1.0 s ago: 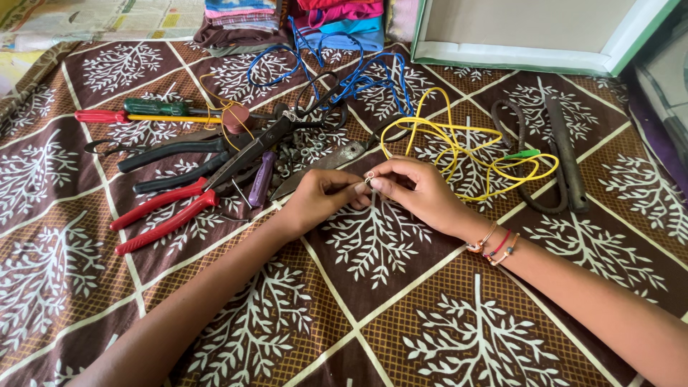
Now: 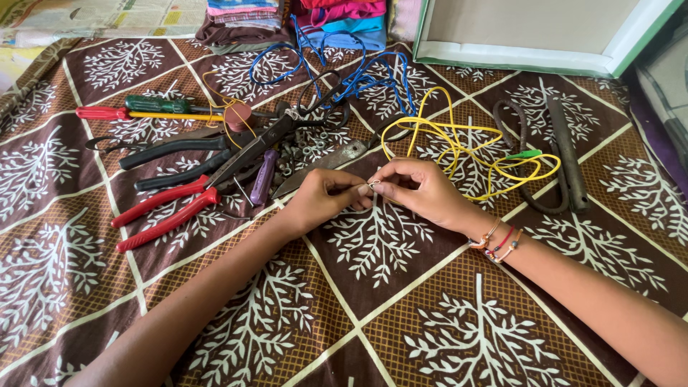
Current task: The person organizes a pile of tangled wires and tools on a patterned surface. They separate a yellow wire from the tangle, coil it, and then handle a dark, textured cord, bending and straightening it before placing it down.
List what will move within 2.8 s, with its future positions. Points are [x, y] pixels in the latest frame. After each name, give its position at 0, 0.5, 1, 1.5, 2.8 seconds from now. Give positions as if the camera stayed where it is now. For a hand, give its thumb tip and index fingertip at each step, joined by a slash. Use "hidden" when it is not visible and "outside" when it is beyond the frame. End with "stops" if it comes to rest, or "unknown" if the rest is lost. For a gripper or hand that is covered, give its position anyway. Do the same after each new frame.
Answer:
left hand: [364, 191]/[369, 193] [361, 179]/[361, 173] [362, 187]/[363, 177] [364, 187]/[363, 180] [367, 190]/[364, 183]

